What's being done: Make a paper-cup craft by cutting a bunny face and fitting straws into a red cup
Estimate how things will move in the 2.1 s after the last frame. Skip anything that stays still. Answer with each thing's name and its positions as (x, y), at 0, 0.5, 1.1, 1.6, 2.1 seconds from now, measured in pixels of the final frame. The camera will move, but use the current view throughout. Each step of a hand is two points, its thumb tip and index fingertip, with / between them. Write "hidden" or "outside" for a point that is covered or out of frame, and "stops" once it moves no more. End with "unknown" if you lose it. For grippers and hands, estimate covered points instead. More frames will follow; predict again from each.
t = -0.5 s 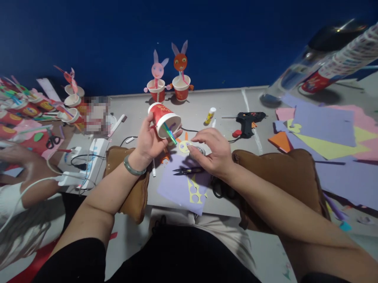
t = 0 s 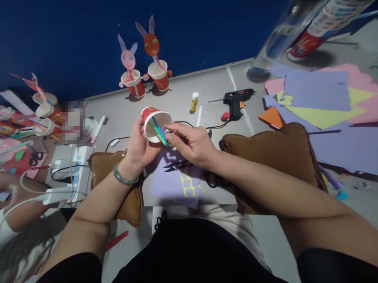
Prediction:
red paper cup: (155, 124) (164, 122) (165, 129) (163, 129) (166, 125)
green and blue straws: (159, 131) (164, 129) (168, 126) (166, 127) hidden
left hand: (144, 112)/(160, 116) (156, 118)/(160, 117) (155, 114)/(163, 119) (152, 114)/(162, 119) (160, 117)/(162, 123)
right hand: (167, 136)/(161, 129) (168, 137)/(166, 138) (175, 134)/(171, 136) (175, 135)/(169, 136) (177, 133)/(173, 134)

